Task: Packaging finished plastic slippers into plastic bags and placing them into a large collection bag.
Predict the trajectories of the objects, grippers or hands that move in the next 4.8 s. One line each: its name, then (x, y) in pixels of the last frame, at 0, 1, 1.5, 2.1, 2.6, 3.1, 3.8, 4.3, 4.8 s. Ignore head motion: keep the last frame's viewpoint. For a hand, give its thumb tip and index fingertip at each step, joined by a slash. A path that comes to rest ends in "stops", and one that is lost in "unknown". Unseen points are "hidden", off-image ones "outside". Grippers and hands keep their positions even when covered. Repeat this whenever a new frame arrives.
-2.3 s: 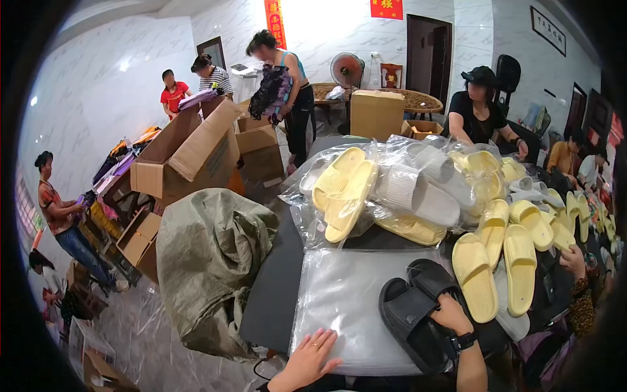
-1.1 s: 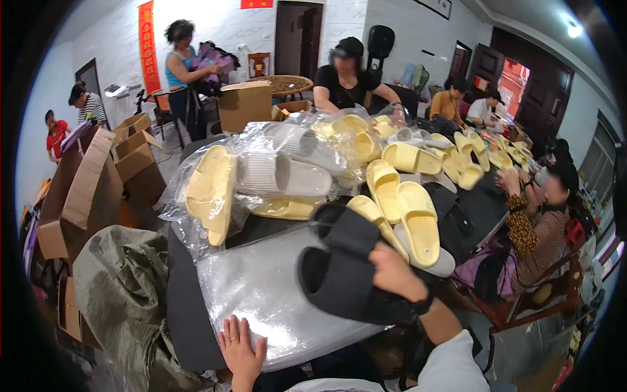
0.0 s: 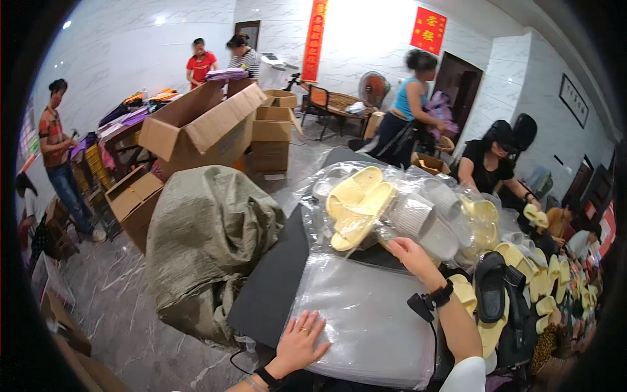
pair of yellow slippers: (359, 206) (379, 259) (383, 316) (381, 323) (381, 323) (377, 323) (374, 322) (480, 311) (471, 338)
clear plastic bag: (351, 211) (353, 272) (365, 326) (366, 334) (368, 332) (364, 330) (364, 330) (367, 315) (370, 318)
left hand: (330, 343)/(323, 322) (332, 342)/(325, 320) (324, 344)/(324, 321) (274, 316)/(278, 304) (290, 328)/(290, 319) (305, 330)/(302, 316) (300, 343)/(301, 330) (308, 332)/(306, 322) (309, 341)/(304, 327)
right hand: (392, 245)/(398, 243) (417, 278)/(409, 278) (399, 351)/(389, 350) (432, 335)/(425, 342) (447, 317)/(438, 318) (398, 325)/(392, 310) (381, 323)/(382, 313) (503, 312)/(504, 307) (483, 271)/(479, 264)

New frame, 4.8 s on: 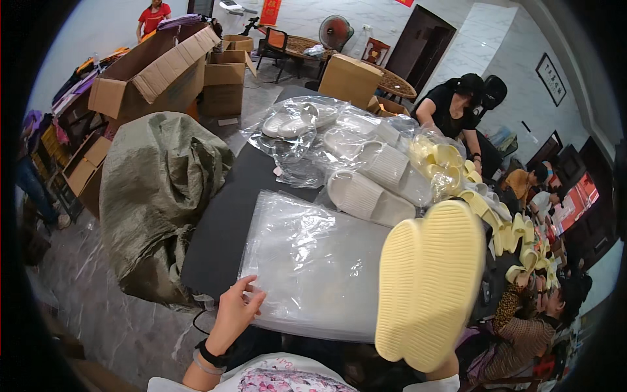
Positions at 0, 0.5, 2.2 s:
pair of yellow slippers: (429, 284) hidden (378, 286)
clear plastic bag: (315, 265) (294, 266) (295, 265)
left hand: (255, 297)/(248, 281) (248, 295)/(242, 299) (248, 289)/(236, 284)

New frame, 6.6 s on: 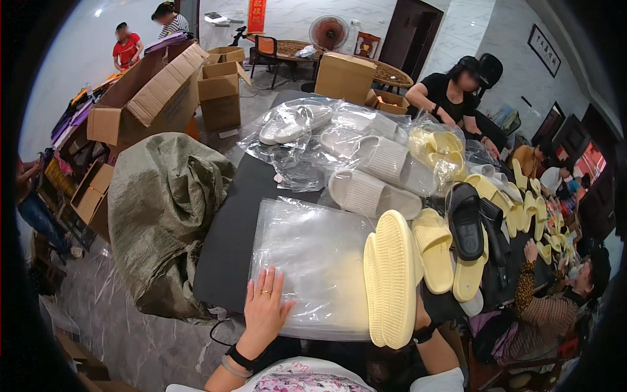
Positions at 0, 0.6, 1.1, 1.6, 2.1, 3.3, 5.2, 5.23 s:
pair of yellow slippers: hidden (309, 282) (402, 256) (490, 200) (491, 205) stops
pair of light gray slippers: (384, 179) (384, 179) (384, 179) (384, 179) (383, 181) (343, 272) (335, 270) (335, 270)
clear plastic bag: (382, 179) (382, 179) (382, 179) (382, 179) (387, 182) (361, 276) stops
left hand: (283, 302)/(275, 277) (292, 313)/(281, 287) (291, 312)/(278, 284) (293, 313)/(276, 285) (288, 311)/(276, 283) (285, 311)/(272, 287) (245, 292)/(247, 285) (244, 291)/(245, 283)

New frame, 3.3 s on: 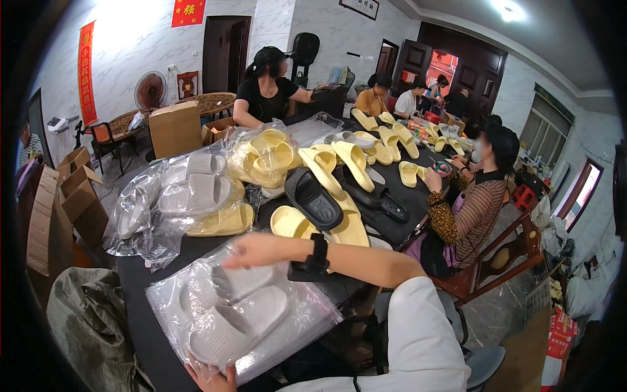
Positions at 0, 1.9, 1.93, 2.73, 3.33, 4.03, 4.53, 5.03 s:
pair of light gray slippers: (233, 309) (238, 309) (238, 309) (238, 309) (230, 315) (332, 234) (212, 333) (299, 279)
left hand: (231, 365)/(207, 353) (189, 370)/(187, 363) (187, 369)/(184, 363) (214, 361)/(188, 350) (216, 361)/(189, 349) (224, 361)/(195, 346) (221, 366)/(193, 351) (236, 360)/(196, 347)
right hand: (225, 260)/(234, 260) (289, 297)/(280, 294) (289, 298)/(281, 295) (281, 311)/(275, 308) (233, 317)/(232, 304) (335, 244)/(333, 234) (244, 333)/(237, 319) (305, 280)/(303, 271)

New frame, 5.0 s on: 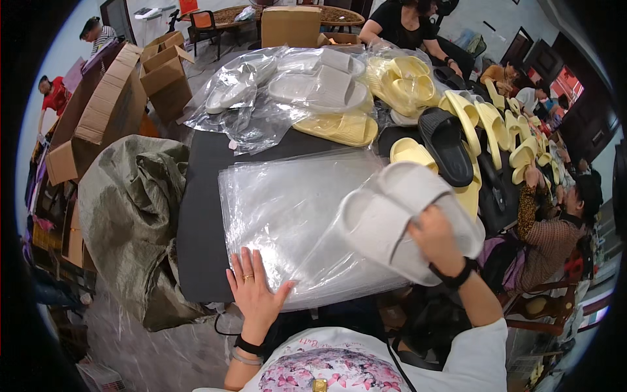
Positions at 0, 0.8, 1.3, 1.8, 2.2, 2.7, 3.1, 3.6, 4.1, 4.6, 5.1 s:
pair of light gray slippers: (407, 223) (292, 224) (420, 192) (327, 186) (450, 108) (480, 98) (479, 106) stops
pair of light gray slippers: (238, 86) (238, 86) (238, 86) (238, 86) (238, 86) (238, 86) (238, 86) (238, 86) (238, 86) (238, 86) (250, 79)
left hand: (292, 282)/(254, 252) (294, 283)/(267, 250) (299, 279)/(268, 248) (300, 279)/(269, 249) (297, 281)/(266, 250) (300, 280)/(268, 250) (301, 279)/(269, 251) (300, 277)/(269, 248) (223, 168)/(218, 155) (235, 128)/(231, 114) (208, 48)/(213, 41)
right hand: (411, 226)/(414, 216) (300, 233)/(288, 227) (425, 197)/(414, 184) (339, 183)/(323, 187) (479, 122)/(479, 115) (474, 93)/(477, 88) (348, 184)/(328, 184) (331, 188)/(324, 188) (307, 192)/(299, 191) stops

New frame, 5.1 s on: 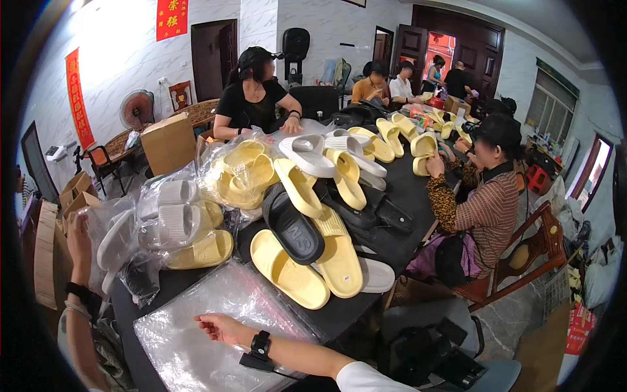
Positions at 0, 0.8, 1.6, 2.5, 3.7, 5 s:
pair of light gray slippers: (118, 245) (188, 313) (185, 309) (207, 345) (212, 348) (286, 290)
clear plastic bag: (118, 247) (199, 315) (197, 312) (202, 346) (202, 354) (189, 356)
left hand: (82, 228)/(84, 221) (138, 293)/(133, 305) (129, 295)/(128, 299) (172, 377)/(167, 374) (193, 380)/(177, 366) (212, 377)/(178, 367)
right hand: (200, 316)/(194, 318) (210, 304)/(204, 302) (214, 316)/(207, 304) (234, 282)/(212, 291) (262, 311)/(259, 313) (296, 287)/(288, 281)

